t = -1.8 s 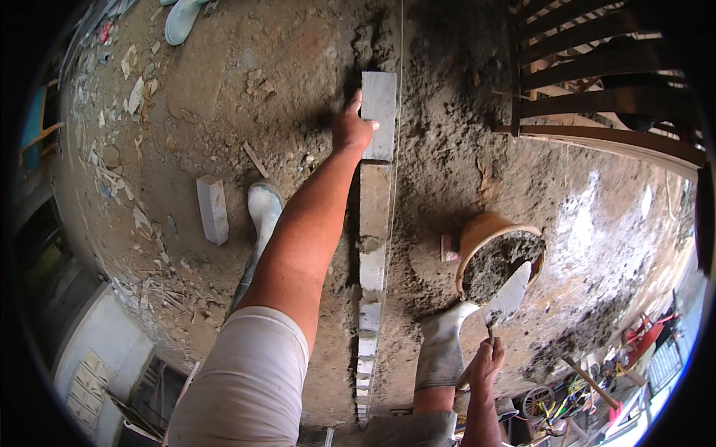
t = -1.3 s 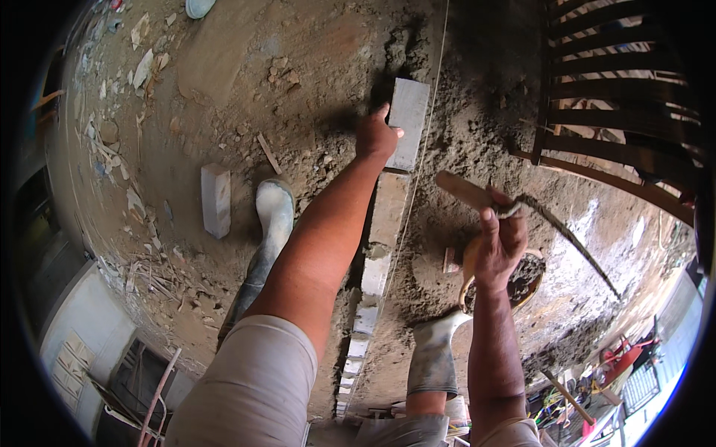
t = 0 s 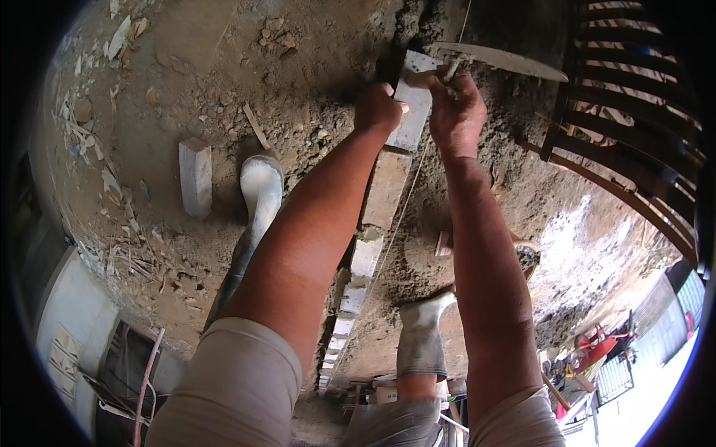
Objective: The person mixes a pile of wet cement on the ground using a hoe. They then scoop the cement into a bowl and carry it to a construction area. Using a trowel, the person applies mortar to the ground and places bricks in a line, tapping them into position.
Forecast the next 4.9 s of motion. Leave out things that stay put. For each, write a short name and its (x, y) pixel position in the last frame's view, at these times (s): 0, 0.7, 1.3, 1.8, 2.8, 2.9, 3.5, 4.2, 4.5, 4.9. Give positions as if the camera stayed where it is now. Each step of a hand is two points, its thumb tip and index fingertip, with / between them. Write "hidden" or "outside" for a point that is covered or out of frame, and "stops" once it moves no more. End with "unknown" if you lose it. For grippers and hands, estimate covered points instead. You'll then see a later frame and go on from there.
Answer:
steel trowel with wooden handle: (481, 56) (487, 43) (487, 45) (502, 53) (492, 64) (487, 62) (498, 224) (484, 322) (480, 298) (479, 294)
left hand: (405, 108)/(389, 97) (401, 110)/(385, 97) (402, 110)/(388, 97) (400, 109)/(387, 95) (401, 115)/(387, 102) (401, 109)/(388, 98) (376, 245)/(365, 224) (396, 346)/(392, 328) stops
right hand: (433, 76)/(442, 75) (433, 72)/(444, 78) (437, 73)/(445, 81) (437, 73)/(448, 79) (437, 86)/(445, 89) (436, 84)/(444, 89) (473, 280)/(475, 277) (472, 351)/(472, 350) (475, 322)/(466, 326) (477, 317)/(465, 317)

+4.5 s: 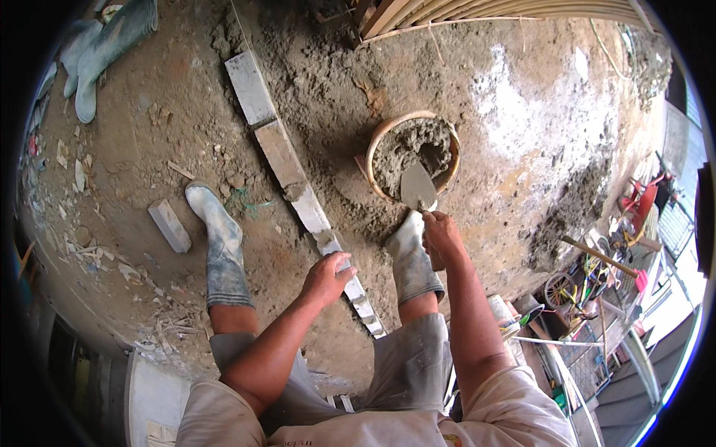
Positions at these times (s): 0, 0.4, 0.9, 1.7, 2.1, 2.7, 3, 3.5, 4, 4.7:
steel trowel with wooden handle: (418, 192) (411, 188) (417, 210) (321, 130) (308, 142) (293, 135) (288, 132) (296, 136) (327, 155) (433, 188)
right hand: (427, 217)/(424, 226) (421, 210)/(413, 217) (424, 243)/(417, 243) (336, 155)/(334, 145) (339, 180)/(333, 165) (327, 168)/(320, 156) (322, 163)/(317, 152) (320, 171)/(318, 157) (357, 207)/(358, 188) (439, 208)/(439, 215)

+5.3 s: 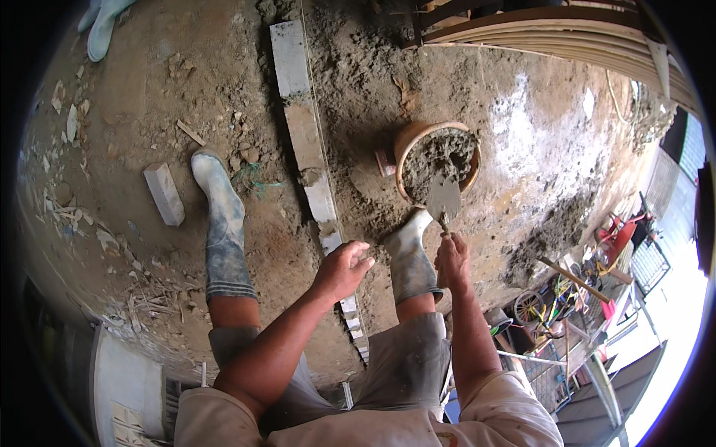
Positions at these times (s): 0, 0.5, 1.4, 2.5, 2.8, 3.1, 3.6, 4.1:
steel trowel with wooden handle: (443, 203) (366, 149) (322, 135) (311, 125) (324, 166) (410, 168) (462, 212) (416, 206)
left hand: (372, 261)/(365, 246) (380, 273)/(374, 252) (376, 303)/(372, 275) (379, 316)/(381, 288) (378, 317)/(378, 289) (381, 310)/(378, 280) (377, 306)/(377, 277) (374, 304)/(372, 275)
right hand: (447, 236)/(441, 244) (380, 200)/(382, 183) (327, 172)/(333, 175) (316, 165)/(323, 162) (339, 209)/(348, 201) (405, 224)/(414, 212) (461, 249)/(466, 245) (424, 222)/(414, 225)

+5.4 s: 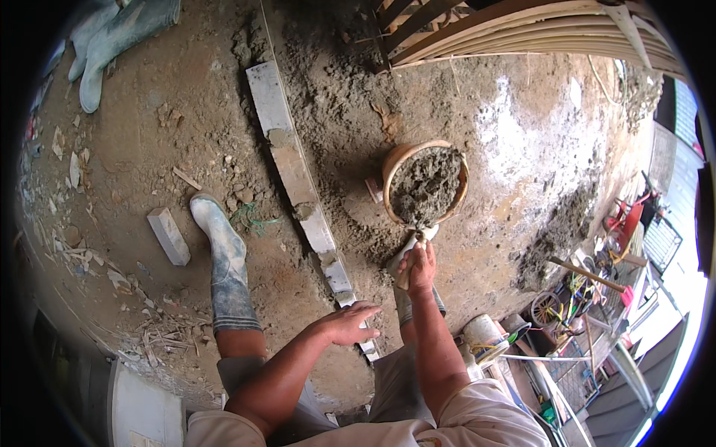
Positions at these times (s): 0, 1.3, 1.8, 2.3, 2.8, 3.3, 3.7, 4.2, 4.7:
steel trowel with wooden handle: (421, 221) (263, 21) (240, 38) (246, 37) (262, 69) (464, 221) (424, 201) (427, 201) (420, 200)
left hand: (378, 335)/(379, 309) (350, 360)/(360, 328) (346, 367)/(351, 332) (350, 360)/(353, 332) (357, 354)/(366, 317) (371, 351)/(377, 319) (375, 346)/(381, 316) (375, 342)/(379, 314) unknown
right hand: (419, 245)/(418, 241) (259, 41)/(271, 25) (240, 73)/(259, 66) (246, 61)/(251, 65) (268, 126)/(278, 111) (457, 270)/(467, 260) (417, 238)/(424, 233) (419, 223)/(424, 221) (412, 221)/(409, 220)

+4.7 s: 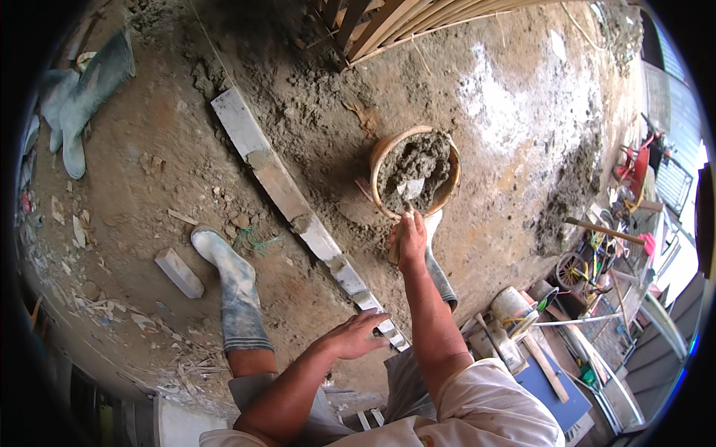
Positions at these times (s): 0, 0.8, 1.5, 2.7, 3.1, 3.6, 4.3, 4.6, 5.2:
steel trowel with wooden handle: (411, 190) (277, 117) (201, 78) (434, 205) (432, 216) (438, 221) (457, 211) (459, 187) (352, 192)
grey brick with tan stains: (179, 273) (179, 273) (179, 273) (178, 272) (172, 275) (167, 266) (173, 208) (167, 103) (204, 59)
right hand: (406, 214)/(403, 213) (294, 179)/(295, 160) (206, 108)/(221, 95) (438, 254)/(446, 246) (436, 263)/(444, 254) (444, 273)/(448, 265) (472, 261)/(478, 245) (466, 254)/(472, 243) (353, 257)/(363, 246)

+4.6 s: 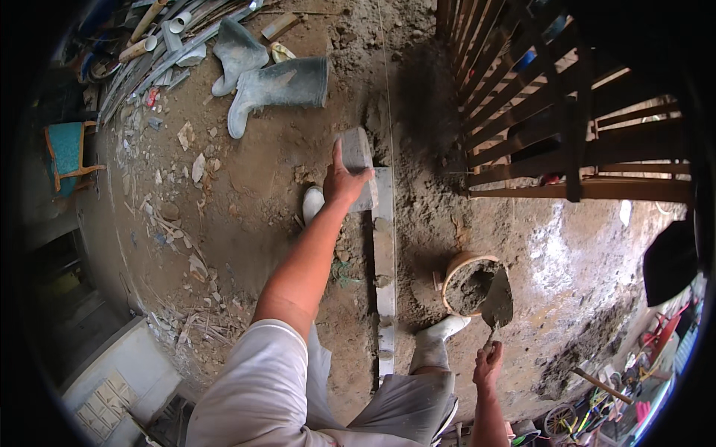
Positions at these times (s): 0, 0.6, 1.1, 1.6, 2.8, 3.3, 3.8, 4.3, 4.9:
steel trowel with wooden handle: (497, 305) (429, 280) (434, 248) (438, 126) (390, 111) (393, 109) (395, 103) (394, 106) (432, 97)
grey brick with tan stains: (358, 168) (374, 136) (371, 136) (376, 137) stops
left hand: (371, 172)/(336, 142) (387, 139)/(373, 116) (377, 138)/(372, 115) stops
right hand: (481, 351)/(489, 345) (412, 319)/(420, 316) (415, 292)/(424, 286) (411, 164)/(419, 157) (387, 116)/(393, 110) (384, 118)/(391, 111) (384, 113)/(391, 107) (383, 117)/(390, 110) (395, 117)/(403, 112)

